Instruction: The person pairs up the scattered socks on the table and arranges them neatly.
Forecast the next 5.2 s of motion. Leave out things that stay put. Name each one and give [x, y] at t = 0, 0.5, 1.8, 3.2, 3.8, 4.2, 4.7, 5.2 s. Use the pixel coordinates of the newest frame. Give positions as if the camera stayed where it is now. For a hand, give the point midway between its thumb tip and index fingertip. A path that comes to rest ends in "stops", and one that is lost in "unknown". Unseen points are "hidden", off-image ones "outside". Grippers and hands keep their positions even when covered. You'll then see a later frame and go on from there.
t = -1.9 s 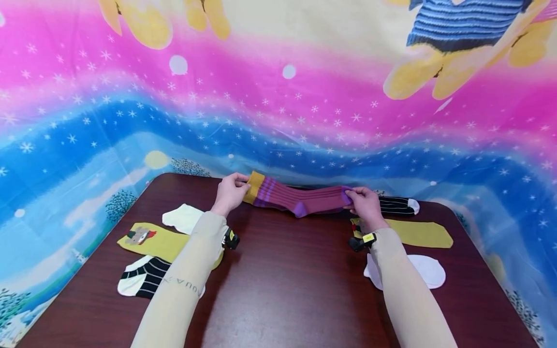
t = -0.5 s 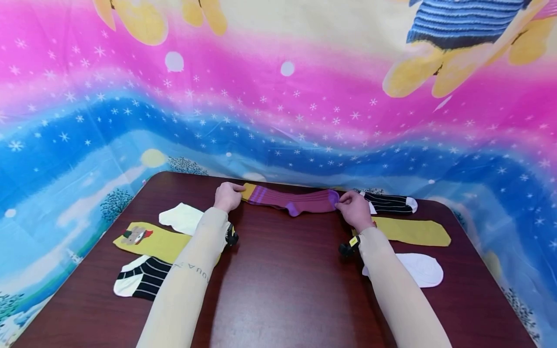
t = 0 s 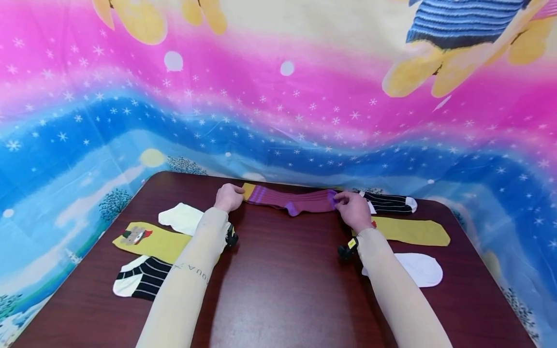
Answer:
left hand: [246, 193] [247, 193] [253, 181] [273, 187] [280, 193] [283, 196] [288, 202] [294, 208]
right hand: [339, 201] [340, 202] [338, 193] [330, 191] unknown

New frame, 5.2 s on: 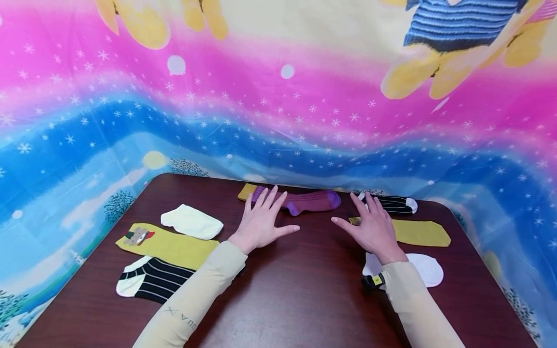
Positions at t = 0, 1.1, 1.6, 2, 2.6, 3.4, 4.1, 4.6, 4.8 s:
black striped ankle sock: [390, 204] [390, 204] [390, 204] [390, 204] [390, 204] [390, 204] [385, 203] [382, 210] [378, 214]
yellow sock with cartoon animal: [406, 232] [406, 232] [406, 232] [406, 232] [406, 232] [406, 232] [406, 232] [394, 233] [393, 237]
left hand: [295, 209] [316, 213] [327, 219] [336, 222] [349, 211] [365, 212] [369, 219] [369, 223] [365, 226]
right hand: [348, 206] [377, 205] [384, 208] [390, 208] [398, 202] [405, 197] [407, 205] [401, 208] [398, 210]

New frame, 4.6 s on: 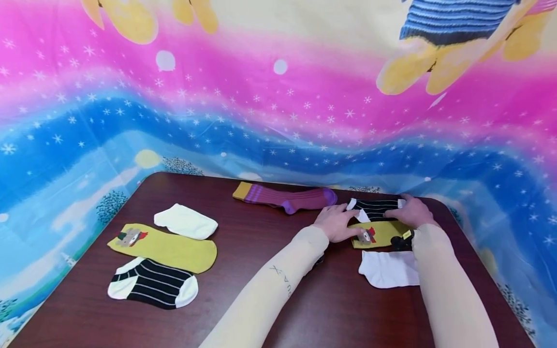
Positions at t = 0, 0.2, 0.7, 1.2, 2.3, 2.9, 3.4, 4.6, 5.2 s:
black striped ankle sock: [378, 209] [375, 212] [374, 212] [368, 211] [358, 203] [347, 201] [333, 198] [312, 202] [300, 212]
left hand: [365, 221] [361, 224] [354, 223] [345, 209] [334, 203] [323, 197] [307, 194] [285, 193] [271, 204]
right hand: [398, 205] [395, 208] [396, 207] [391, 202] [385, 195] [376, 192] [363, 189] [343, 196] [331, 203]

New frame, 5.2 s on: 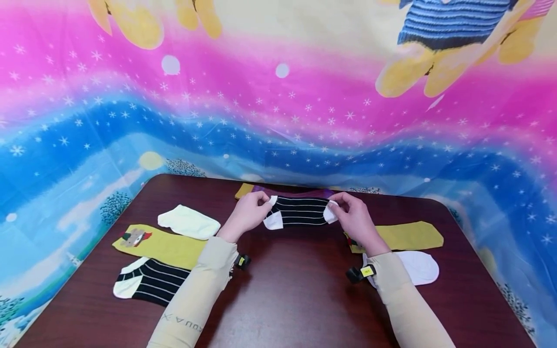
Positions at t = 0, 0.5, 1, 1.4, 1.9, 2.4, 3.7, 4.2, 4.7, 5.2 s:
black striped ankle sock: [301, 212] [294, 219] [290, 223] [288, 226] [287, 227] [286, 227] [286, 227] [291, 229] stops
left hand: [273, 204] [267, 212] [264, 216] [261, 220] [260, 221] [259, 222] [263, 212] [266, 205] [274, 204] [287, 203]
right hand: [332, 203] [324, 210] [320, 215] [318, 218] [314, 221] [314, 226] [315, 224] [318, 217] [321, 213] [327, 210]

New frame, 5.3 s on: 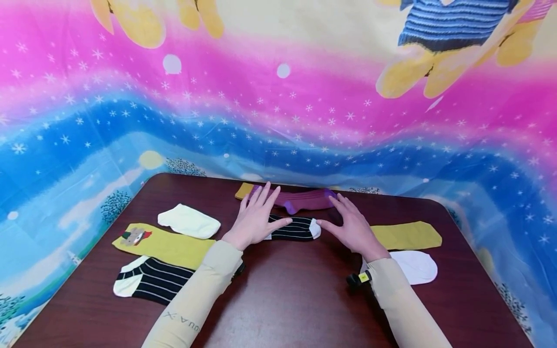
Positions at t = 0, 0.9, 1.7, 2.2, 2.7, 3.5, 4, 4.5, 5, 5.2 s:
left hand: [288, 203] [293, 206] [310, 216] [320, 222] [332, 232] [355, 243] [360, 249] [355, 249] [356, 244] [359, 243]

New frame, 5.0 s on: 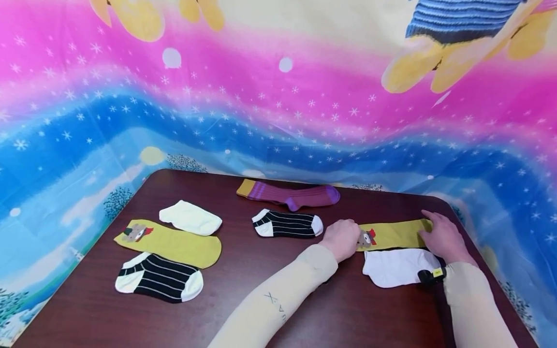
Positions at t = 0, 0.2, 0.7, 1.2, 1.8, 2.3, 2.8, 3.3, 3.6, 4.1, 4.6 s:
left hand: [359, 242] [362, 241] [359, 245] [361, 246] [361, 243] [360, 242] [360, 238] [361, 233] [364, 228] [359, 219] [351, 212]
right hand: [426, 221] [425, 224] [426, 225] [425, 230] [424, 230] [428, 231] [431, 225] [429, 220] [426, 217] [410, 210] [393, 203]

